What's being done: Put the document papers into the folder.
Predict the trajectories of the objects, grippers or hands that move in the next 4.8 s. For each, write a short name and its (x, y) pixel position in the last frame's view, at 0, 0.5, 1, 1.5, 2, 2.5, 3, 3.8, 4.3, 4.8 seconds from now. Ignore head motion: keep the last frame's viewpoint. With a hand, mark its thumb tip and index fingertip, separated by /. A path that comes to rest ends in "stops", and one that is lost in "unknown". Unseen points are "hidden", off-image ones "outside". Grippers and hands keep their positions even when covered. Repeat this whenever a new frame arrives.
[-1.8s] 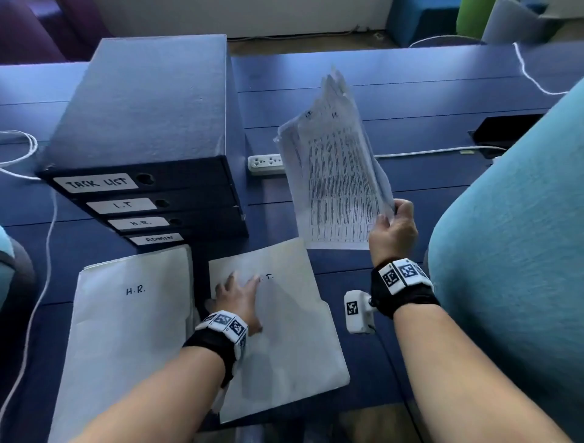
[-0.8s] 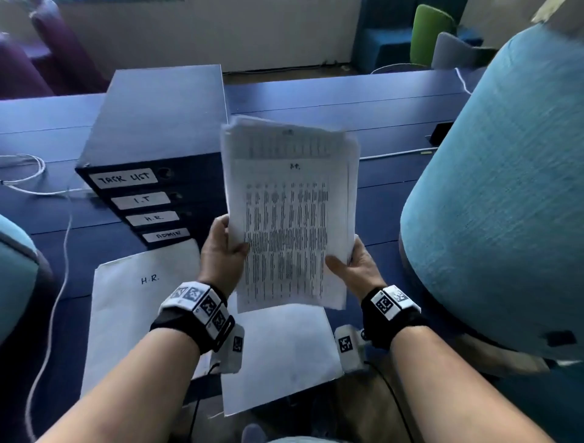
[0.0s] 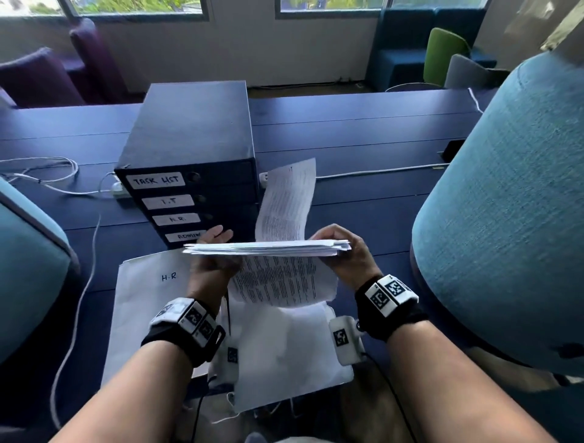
stack of printed papers: (278, 258) (276, 253) (287, 240) (303, 243) (279, 237) (281, 220) (280, 244) (282, 243) (282, 243) (290, 240)
left hand: (239, 263)/(227, 232) (240, 253)/(229, 234) (259, 274)/(237, 229) (270, 265)/(244, 222) (244, 242)/(235, 219) (246, 231)/(238, 221) (251, 235)/(245, 232) (245, 240)/(241, 233) (248, 244)/(245, 237) (261, 259)/(255, 255)
right hand: (314, 254)/(313, 246) (313, 233)/(310, 232) (332, 212)/(333, 204) (344, 218)/(342, 212) (307, 208)/(305, 205) (330, 193)/(332, 185) (322, 229)/(324, 221) (323, 237)/(331, 223) (324, 251)/(323, 238) (334, 256)/(327, 247)

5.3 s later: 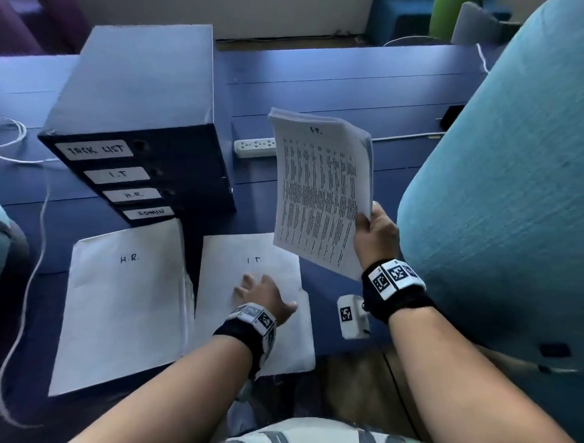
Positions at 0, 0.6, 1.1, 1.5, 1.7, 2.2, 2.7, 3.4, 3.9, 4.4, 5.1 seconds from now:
stack of printed papers: (321, 192) (339, 183) (321, 186) (329, 193) (332, 198) (279, 254) (268, 272) hidden hidden hidden hidden
folder labeled I.T.: (254, 297) (250, 284) (242, 286) (242, 284) (239, 277) (213, 262) (214, 265) (240, 275) (280, 266) (318, 254) (322, 254)
left hand: (295, 304)/(266, 284) (292, 283)/(277, 279) (285, 295)/(259, 286) (286, 302)/(260, 283) (269, 272)/(265, 281) (229, 254)/(231, 260) (232, 259)/(232, 266) (210, 301)/(221, 287) (248, 302)/(263, 272) (292, 289)/(301, 266) (211, 281)/(216, 265)
right hand: (361, 211)/(360, 208) (382, 198)/(378, 196) (365, 199)/(361, 194) (374, 204)/(369, 199) (377, 207)/(372, 203) (322, 254)/(314, 255) (292, 259)/(288, 249) (275, 276)/(269, 264) (311, 302)/(304, 272) (351, 292)/(341, 259) (270, 280)/(269, 272)

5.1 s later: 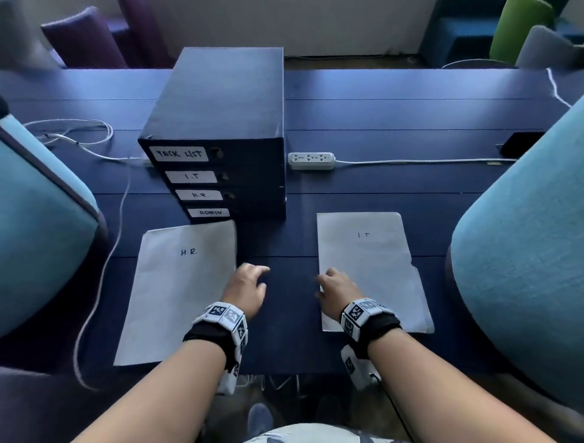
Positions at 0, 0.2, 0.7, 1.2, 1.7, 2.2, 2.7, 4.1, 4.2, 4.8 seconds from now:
folder labeled H.R.: (181, 289) (181, 289) (186, 290) (209, 294) (247, 284) (333, 244) (345, 291) (330, 271) (318, 270) (285, 299)
left hand: (262, 283)/(267, 269) (210, 287)/(216, 270) (159, 313)/(130, 295) (164, 289)/(162, 288) (206, 285)/(202, 272) (299, 245)/(298, 224) (307, 282)/(297, 273) (290, 280)/(294, 264) (279, 282)/(282, 266) (234, 250)/(233, 237)
right hand: (317, 289)/(316, 282) (280, 297)/(279, 290) (226, 307)/(236, 286) (244, 296)/(261, 290) (292, 278)/(301, 272) (383, 248)/(388, 235) (400, 293)/(394, 280) (368, 271)/(389, 253) (355, 272)/(360, 265) (331, 289)/(333, 287)

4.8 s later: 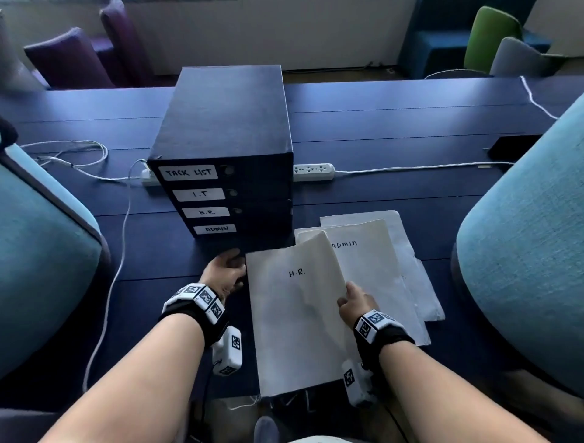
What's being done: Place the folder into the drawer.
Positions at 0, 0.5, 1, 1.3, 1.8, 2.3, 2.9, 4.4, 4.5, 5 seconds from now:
folder labeled H.R.: (299, 312) (298, 314) (306, 308) (321, 289) (261, 280) (229, 264) (229, 233) hidden hidden hidden
drawer labeled H.R.: (235, 211) (232, 210) (232, 214) (226, 226) (130, 251) (130, 251) (130, 251) (230, 207) (231, 208) (238, 218)
left hand: (244, 266)/(242, 253) (239, 232)/(237, 212) (238, 237)/(236, 220) (221, 270)/(237, 235) (205, 267)/(216, 274) (181, 295)/(190, 274) (197, 240)/(186, 220) (201, 213)/(187, 210) (201, 213)/(187, 209) (199, 213)/(179, 199)
right hand: (344, 299)/(345, 297) (344, 300)/(344, 296) (353, 299)/(341, 286) (367, 285)/(354, 267) (307, 274)/(301, 266) (275, 254)/(279, 250) (279, 243)/(274, 226) (284, 209)/(296, 206) (284, 209)/(295, 207) (290, 225)/(294, 215)

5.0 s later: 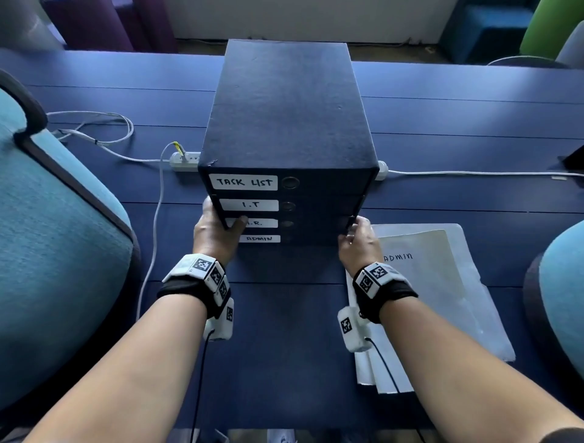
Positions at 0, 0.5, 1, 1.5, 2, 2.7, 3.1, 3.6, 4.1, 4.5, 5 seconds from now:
folder labeled Admin: (424, 292) (424, 292) (424, 292) (424, 292) (424, 292) (424, 292) (428, 316) (408, 303) (314, 328) (288, 325) (285, 282)
drawer labeled Admin: (287, 239) (288, 240) (288, 247) (286, 278) (292, 281) stops
left hand: (243, 215)/(221, 196) (224, 193)/(213, 157) (224, 194)/(216, 156) (227, 200)/(212, 157) (250, 253)/(249, 218) (361, 319)/(359, 303) (380, 323)/(367, 317) (354, 317)/(357, 298) (260, 354)/(263, 330) (239, 367)/(247, 326) (241, 289)/(227, 264)
right hand: (343, 235)/(349, 224) (297, 268)/(287, 239) (294, 278)/(286, 252) (295, 326)/(286, 289) (336, 295)/(329, 286) (454, 324)/(451, 309) (465, 339)/(455, 317) (436, 301)/(448, 280) (359, 307)/(353, 296) (342, 302)/(348, 299) (336, 308)/(329, 289)

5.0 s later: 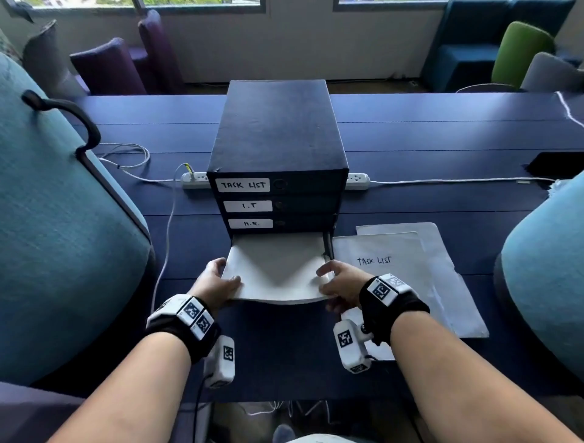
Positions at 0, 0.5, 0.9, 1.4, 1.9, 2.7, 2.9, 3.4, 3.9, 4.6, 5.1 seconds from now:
folder labeled Admin: (278, 268) (281, 253) (277, 253) (273, 242) (273, 242) hidden hidden hidden hidden hidden hidden
drawer labeled Admin: (285, 269) (285, 269) (285, 269) (281, 270) (281, 248) (276, 239) stops
drawer labeled Task List: (279, 185) (279, 185) (279, 185) (279, 185) (279, 185) (280, 184) (281, 185) (281, 203) (280, 222) stops
left hand: (241, 278)/(230, 259) (247, 271)/(239, 254) (238, 251)/(234, 238) (208, 201)/(221, 166) (207, 203)/(222, 168) (206, 204)/(223, 166) (214, 195)/(225, 167) (215, 179)/(224, 169) (218, 180)/(224, 169) (272, 201)/(273, 191) (380, 241)/(386, 235)
right hand: (323, 290)/(318, 276) (331, 264)/(323, 255) (321, 267)/(312, 260) (295, 284)/(289, 282) (293, 258)/(289, 254) (291, 214)/(285, 187) (291, 217)/(281, 185) (300, 242)/(282, 205) (299, 275)/(282, 234) (362, 249)/(354, 231) (435, 250)/(425, 234)

